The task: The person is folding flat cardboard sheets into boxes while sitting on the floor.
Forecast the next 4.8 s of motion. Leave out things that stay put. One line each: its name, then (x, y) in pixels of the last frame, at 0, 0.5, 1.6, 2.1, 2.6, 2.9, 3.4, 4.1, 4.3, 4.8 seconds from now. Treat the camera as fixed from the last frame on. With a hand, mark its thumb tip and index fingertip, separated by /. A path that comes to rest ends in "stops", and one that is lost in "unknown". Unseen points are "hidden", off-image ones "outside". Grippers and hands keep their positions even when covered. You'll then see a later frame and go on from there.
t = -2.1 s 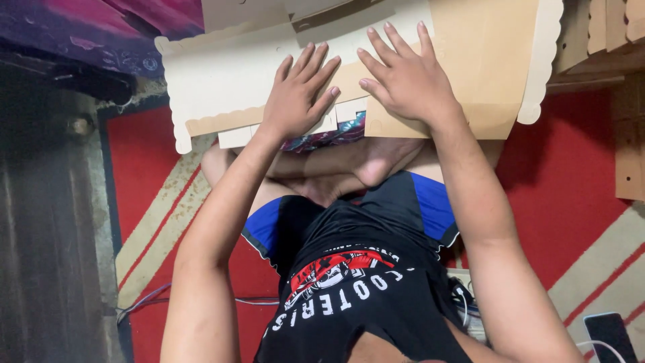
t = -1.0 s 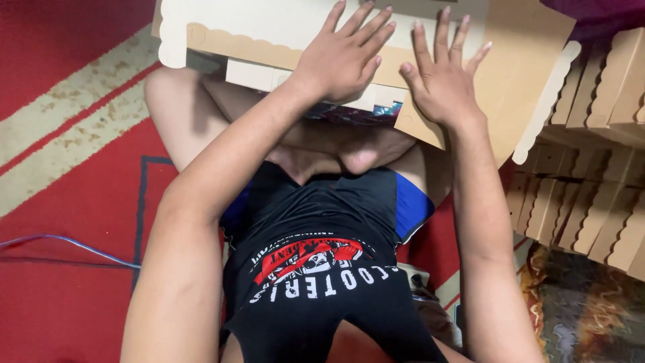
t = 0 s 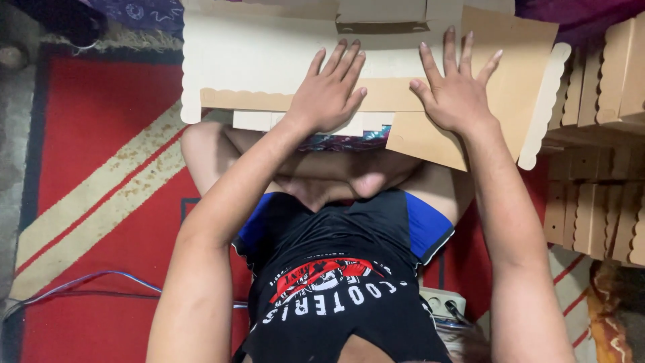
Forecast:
cream and brown scalloped cardboard box sheet: (373, 66) (379, 75) (359, 72) (370, 64) (383, 65) (380, 67) (378, 59) (371, 55) (371, 56) (356, 56)
left hand: (363, 89)/(357, 51) (373, 98)/(356, 49) (371, 99)/(356, 50) (373, 97)/(359, 48) (374, 94)/(367, 46) (407, 79)/(395, 33) (381, 94)/(381, 49) (332, 148)/(348, 125) (301, 142)/(316, 109) (290, 101)/(295, 59)
right hand: (413, 81)/(424, 45) (356, 82)/(362, 44) (396, 115)/(402, 75) (383, 69)/(382, 34) (390, 47)/(387, 19) (415, 26)/outside (411, 32)/(411, 12) (409, 31)/(410, 12) (409, 31)/(410, 12) (406, 34)/(405, 14)

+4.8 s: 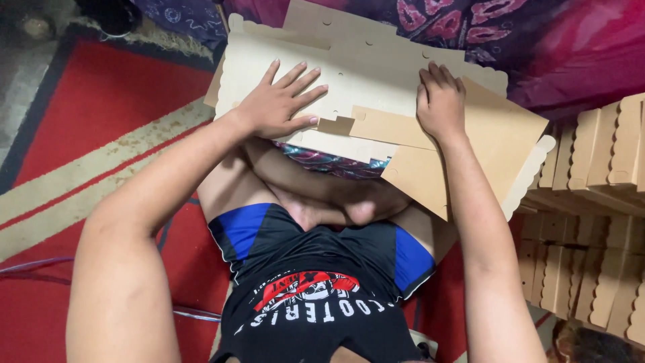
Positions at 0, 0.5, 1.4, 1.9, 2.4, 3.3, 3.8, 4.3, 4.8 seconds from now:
cream and brown scalloped cardboard box sheet: (378, 96) (384, 98) (390, 99) (392, 97) (386, 98) (373, 96) stops
left hand: (314, 121)/(324, 86) (325, 130)/(331, 89) (333, 117)/(337, 83) (336, 114)/(338, 77) (354, 104)/(344, 65) (382, 103)/(368, 66) (375, 100)/(368, 69) stops
right hand: (422, 88)/(423, 72) (424, 88)/(426, 74) (427, 90)/(429, 76) (426, 90)/(428, 75) (426, 90)/(427, 75) (397, 88)/(401, 73) (383, 131)/(381, 101) (392, 118)/(400, 89) (373, 113)/(386, 82)

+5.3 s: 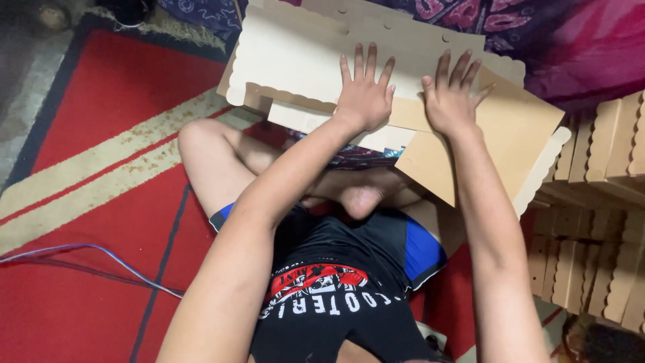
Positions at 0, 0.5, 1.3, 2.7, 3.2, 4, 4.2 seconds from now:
cream and brown scalloped cardboard box sheet: (391, 84) (395, 85) (396, 86) (393, 91) (399, 88) (408, 92) (409, 91)
left hand: (392, 87)/(388, 57) (392, 87)/(388, 58) (393, 89)/(389, 59) (395, 91)/(392, 61) (400, 95)/(392, 61) (436, 98)/(430, 66) (438, 92)/(435, 62)
right hand: (427, 76)/(448, 54) (418, 80)/(435, 54) (439, 83)/(465, 57) (402, 103)/(418, 68) (445, 79)/(462, 52) (450, 82)/(460, 60) (451, 82)/(460, 62)

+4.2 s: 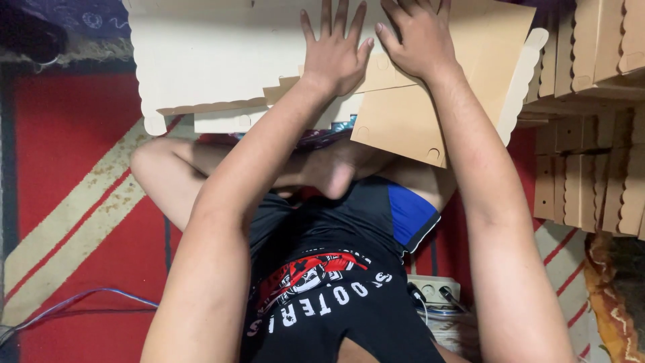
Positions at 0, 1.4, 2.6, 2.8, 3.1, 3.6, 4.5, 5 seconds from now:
cream and brown scalloped cardboard box sheet: (338, 48) (332, 47) (312, 61) (314, 61) (316, 58) (317, 56) (322, 55) (315, 60)
left hand: (370, 40)/(359, 4) (344, 129)/(336, 100) (285, 93)/(288, 53) (268, 77)/(271, 38) (251, 75)/(252, 40) (239, 77)/(239, 43) (240, 75)/(239, 42) (254, 90)/(236, 44)
right hand: (379, 26)/outside (376, 32)/(380, 5) (310, 81)/(303, 40) (285, 77)/(285, 36) (316, 83)/(315, 37) (321, 101)/(318, 45) (371, 91)/(372, 32) (308, 105)/(306, 44)

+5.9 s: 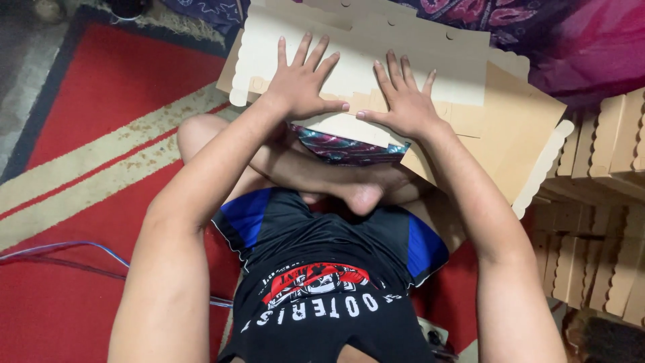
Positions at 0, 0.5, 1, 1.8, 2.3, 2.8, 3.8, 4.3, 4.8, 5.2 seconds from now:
cream and brown scalloped cardboard box sheet: (393, 86) (404, 81) (414, 88) (416, 93) (400, 81) (401, 84) (404, 80) (415, 90) (413, 82) (415, 85)
left hand: (346, 108)/(335, 53) (350, 106)/(338, 52) (348, 107)/(334, 53) (346, 103)/(332, 51) (351, 100)/(337, 53) (330, 79)/(329, 45) (322, 74)/(324, 42) (329, 85)/(324, 58) (340, 81)/(332, 52) (349, 79)/(334, 53)
right hand: (359, 117)/(377, 64) (421, 126)/(440, 76) (450, 129)/(461, 87) (390, 112)/(401, 66) (352, 110)/(364, 62) (363, 114)/(371, 70) (410, 119)/(418, 76) (417, 125)/(423, 87) (432, 119)/(436, 86) (405, 101)/(415, 74)

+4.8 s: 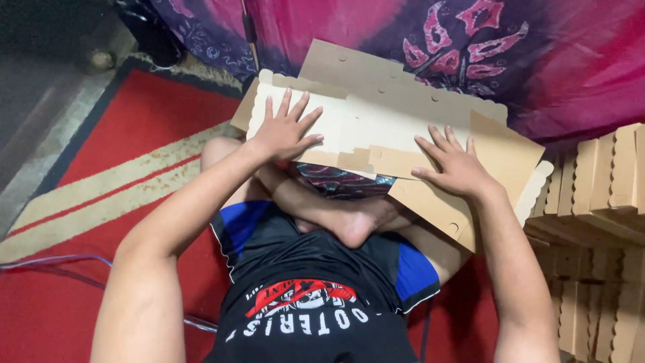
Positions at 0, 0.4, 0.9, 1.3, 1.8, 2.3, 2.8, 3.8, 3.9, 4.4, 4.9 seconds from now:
cream and brown scalloped cardboard box sheet: (393, 136) (396, 139) (392, 140) (385, 139) (377, 139) (389, 138) (394, 140) (400, 138) (402, 139) stops
left hand: (324, 136)/(320, 110) (332, 134)/(321, 111) (329, 137)/(320, 113) (326, 136)/(317, 111) (321, 135)/(312, 110) (326, 134)/(315, 110) (328, 134)/(317, 110) (359, 95)/(361, 72) (360, 97)/(366, 77) (367, 112)/(374, 79) (370, 118)/(373, 109)
right hand: (413, 170)/(418, 140) (388, 153)/(399, 128) (370, 165)/(369, 129) (379, 161)/(381, 134) (398, 160)/(407, 135) (374, 140)/(380, 115) (369, 122)/(374, 99) (406, 103)/(423, 79) (406, 105)/(423, 79) (431, 89)/(431, 89) (404, 108)/(403, 102)

